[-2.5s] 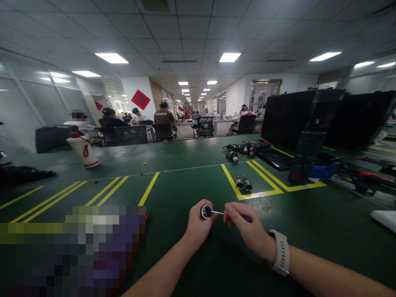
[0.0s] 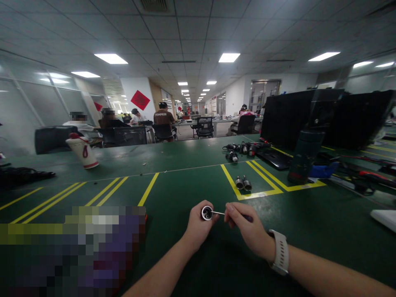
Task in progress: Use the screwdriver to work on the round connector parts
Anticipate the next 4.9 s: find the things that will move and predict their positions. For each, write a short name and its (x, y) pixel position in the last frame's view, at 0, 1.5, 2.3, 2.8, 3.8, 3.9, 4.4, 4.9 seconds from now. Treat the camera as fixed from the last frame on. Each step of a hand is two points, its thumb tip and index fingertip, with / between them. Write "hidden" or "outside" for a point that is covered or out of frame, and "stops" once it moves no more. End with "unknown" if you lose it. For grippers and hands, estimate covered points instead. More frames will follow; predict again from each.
purple-handled screwdriver: (235, 216) (218, 225) (228, 206) (222, 225) (229, 208) (229, 209) (219, 228) (264, 177)
round metal connector: (206, 213) (194, 206) (213, 216) (214, 222) (232, 238) (231, 239) (215, 236) (261, 179)
left hand: (220, 216)/(215, 215) (202, 203)/(198, 203) (221, 220)/(217, 217) (224, 226)/(225, 222) (244, 253)/(235, 221) (246, 261)/(230, 215) (200, 197)/(203, 206) (205, 199)/(206, 209)
right hand: (227, 205)/(228, 224) (223, 235)/(215, 234) (228, 214)/(222, 211) (223, 228)/(213, 231) (221, 209)/(219, 211) (220, 210)/(220, 212) (220, 246)/(214, 236) (261, 180)/(260, 179)

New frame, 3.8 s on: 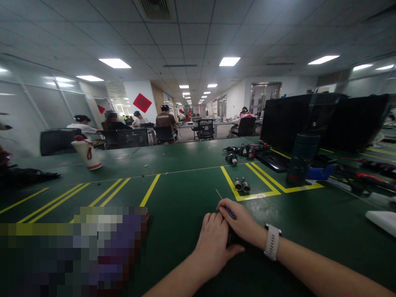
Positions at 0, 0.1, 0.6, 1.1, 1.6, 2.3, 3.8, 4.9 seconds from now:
purple-handled screwdriver: (227, 208) (227, 209) (218, 227) (262, 179) (273, 181) (252, 189) (221, 253) (243, 262)
round metal connector: (228, 234) (228, 236) (213, 232) (258, 180) (269, 186) (278, 190) stops
round metal connector: (245, 186) (245, 186) (245, 186) (245, 186) (245, 186) (245, 186) (212, 282) (194, 254)
left hand: (241, 252)/(233, 221) (243, 259)/(228, 215) (200, 197)/(203, 206) (204, 199)/(206, 209) (204, 202)/(207, 209) (205, 202)/(208, 209) (214, 293)/(221, 272) (198, 261)/(201, 234)
right hand: (220, 208)/(217, 211) (219, 210)/(218, 212) (218, 245)/(212, 234) (259, 182)/(258, 180) (266, 185)/(269, 182) (249, 192)/(245, 187) (218, 288)/(212, 262) (235, 257)/(234, 263)

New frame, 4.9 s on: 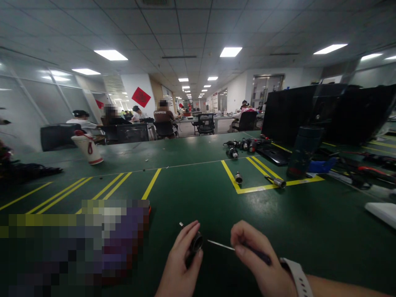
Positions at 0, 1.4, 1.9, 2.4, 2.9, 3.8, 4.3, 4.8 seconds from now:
purple-handled screwdriver: (243, 251) (237, 231) (235, 240) (237, 250) (231, 250) (231, 248) (229, 269) (226, 282)
left hand: (199, 249)/(202, 225) (191, 236)/(196, 225) (195, 238)/(198, 228) (197, 250)/(197, 228) (197, 250)/(198, 229) (201, 241)/(199, 229) (199, 242)/(199, 237) (198, 244)/(199, 240)
right hand: (235, 246)/(234, 251) (220, 230)/(228, 245) (218, 242)/(228, 255) (222, 250)/(232, 265) (214, 251)/(224, 265) (219, 251)/(219, 260) (217, 271)/(215, 280) (215, 286)/(213, 291)

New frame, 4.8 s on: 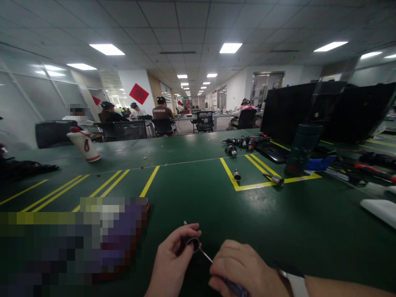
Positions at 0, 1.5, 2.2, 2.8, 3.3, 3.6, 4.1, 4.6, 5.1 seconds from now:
purple-handled screwdriver: (223, 277) (226, 252) (224, 272) (229, 279) (221, 296) outside (218, 294) (221, 282) (232, 244)
left hand: (196, 240)/(197, 237) (196, 241)/(197, 228) (194, 238)/(197, 238) (192, 237)/(195, 234) (190, 232)/(192, 231) (191, 233)/(194, 234) (191, 235)/(194, 233) (192, 236)/(194, 235) (192, 239)/(194, 235)
right hand: (212, 281)/(211, 287) (215, 258)/(212, 265) (212, 280)/(208, 283) (217, 288)/outside outside outside outside (205, 292)/outside (215, 238)/(223, 256)

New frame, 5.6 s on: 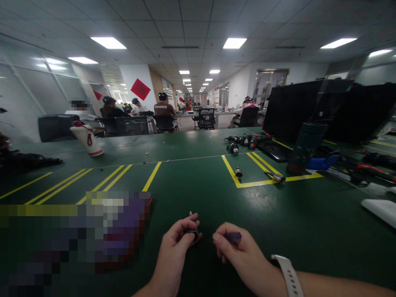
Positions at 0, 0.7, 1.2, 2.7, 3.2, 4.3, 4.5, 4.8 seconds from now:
purple-handled screwdriver: (227, 238) (223, 248) (231, 236) (228, 252) (226, 262) (237, 196) (238, 194) (229, 182)
round metal connector: (193, 234) (194, 236) (194, 231) (197, 232) (197, 232) (198, 182) stops
left hand: (196, 231)/(197, 229) (196, 232)/(197, 230) (198, 235)/(199, 222) (200, 230)/(198, 220) (199, 229)/(198, 222) (206, 184)/(201, 179) (207, 180)/(202, 177) (208, 183)/(203, 180)
right hand: (212, 235)/(216, 249) (207, 247)/(213, 261) (211, 233)/(220, 249) (218, 252)/(217, 262) (217, 261)/(214, 270) (234, 188)/(233, 196) (236, 184)/(235, 195) (226, 174)/(225, 177)

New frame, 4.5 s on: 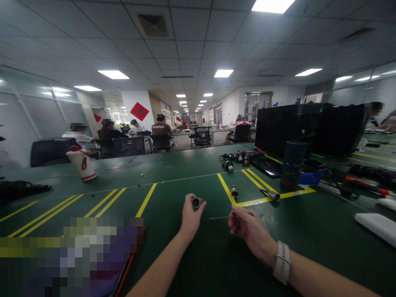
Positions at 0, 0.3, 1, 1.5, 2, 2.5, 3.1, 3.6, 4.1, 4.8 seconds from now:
purple-handled screwdriver: (234, 216) (225, 203) (221, 203) (221, 210) stops
round metal connector: (196, 203) (195, 205) (197, 206) (200, 211) stops
left hand: (204, 201)/(199, 198) (205, 205)/(200, 202) (210, 207)/(205, 202) (210, 212)/(207, 212) stops
right hand: (231, 205)/(231, 217) (221, 195)/(221, 198) (217, 194)/(219, 203) (213, 203)/(215, 215) stops

